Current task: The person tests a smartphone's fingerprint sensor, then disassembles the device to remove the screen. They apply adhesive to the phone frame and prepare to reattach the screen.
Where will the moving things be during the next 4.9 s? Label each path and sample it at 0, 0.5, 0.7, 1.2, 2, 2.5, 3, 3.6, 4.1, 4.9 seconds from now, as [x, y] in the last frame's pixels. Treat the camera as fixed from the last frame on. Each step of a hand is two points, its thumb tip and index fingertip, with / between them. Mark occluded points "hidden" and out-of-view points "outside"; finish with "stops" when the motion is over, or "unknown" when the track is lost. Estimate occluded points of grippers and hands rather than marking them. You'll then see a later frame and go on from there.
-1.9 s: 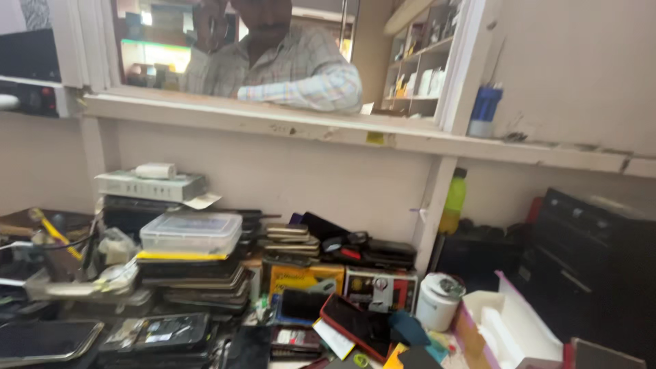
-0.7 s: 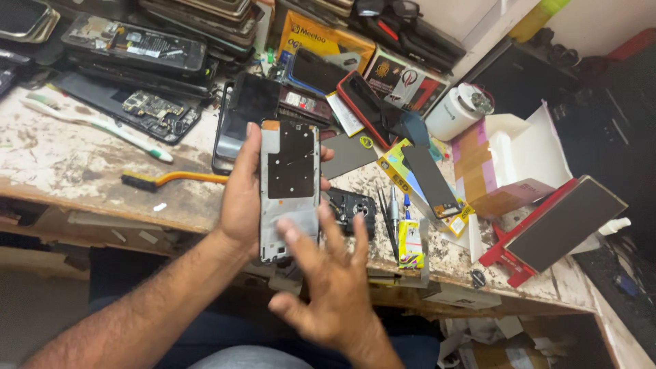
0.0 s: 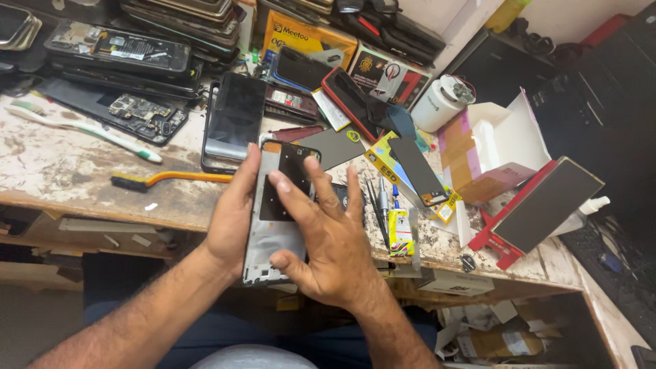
silver phone frame with black patch: [281, 213] [274, 217] [276, 221] [268, 221] [272, 225] [257, 213] [262, 211] [242, 193] [246, 191] [253, 199]
left hand: [246, 147]/[304, 158] [239, 149]/[303, 160] [245, 156]/[304, 164] [232, 154]/[296, 167] [237, 164]/[293, 175] [201, 153]/[275, 153] [204, 160]/[275, 159] [174, 142]/[259, 142] [177, 141]/[261, 141] [190, 144]/[270, 149]
right hand: [267, 269]/[281, 195] [263, 291]/[271, 220] [270, 271]/[283, 200] [261, 281]/[275, 204] [265, 283]/[279, 210] [249, 295]/[275, 213] [238, 267]/[267, 183] [266, 299]/[264, 232] [255, 312]/[244, 252] [288, 249]/[289, 208]

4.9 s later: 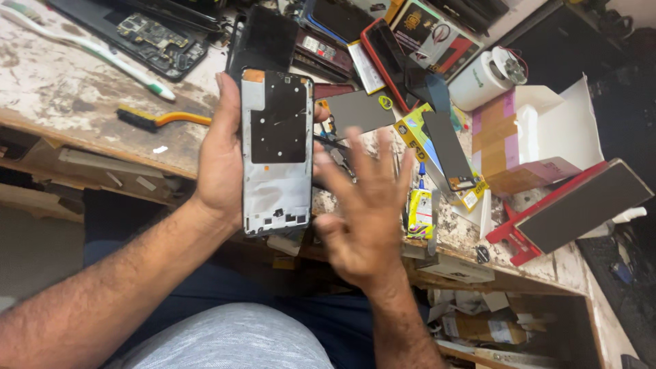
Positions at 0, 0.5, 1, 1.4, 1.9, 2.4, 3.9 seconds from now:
silver phone frame with black patch: [278, 152] [261, 153] [270, 165] [260, 176] [255, 183] [259, 182] [296, 166]
black phone screen panel with grey back: [447, 150] [447, 150] [447, 150] [449, 143] [454, 131] [489, 101] [359, 189]
left hand: [214, 75]/[304, 96] [226, 84]/[294, 102] [240, 88]/[305, 110] [224, 97]/[293, 123] [221, 105]/[286, 127] [224, 108]/[285, 130] [256, 123]/[319, 133]
right hand: [311, 213]/[317, 168] [425, 235]/[419, 244] [440, 153]/[483, 122] [431, 145]/[465, 115] [449, 123]/[470, 101] [526, 102]/[495, 74] [342, 223]/[401, 172]

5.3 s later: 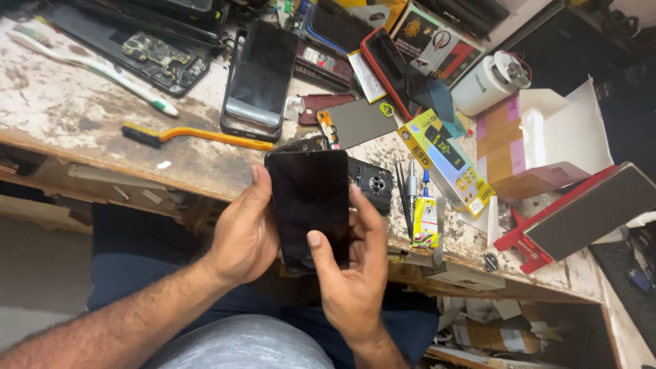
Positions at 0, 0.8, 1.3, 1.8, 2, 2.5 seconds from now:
black phone screen panel with grey back: [311, 210] [299, 202] [291, 202] [287, 189] stops
left hand: [256, 165]/[313, 160] [241, 163]/[308, 153] [269, 163]/[304, 150] [269, 156]/[298, 143] [274, 157]/[297, 143] [267, 155]/[291, 144]
right hand: [312, 234]/[352, 187] [297, 230]/[336, 185] [346, 245]/[343, 225] [338, 253]/[334, 242] [338, 253]/[332, 241] [334, 249]/[330, 244]

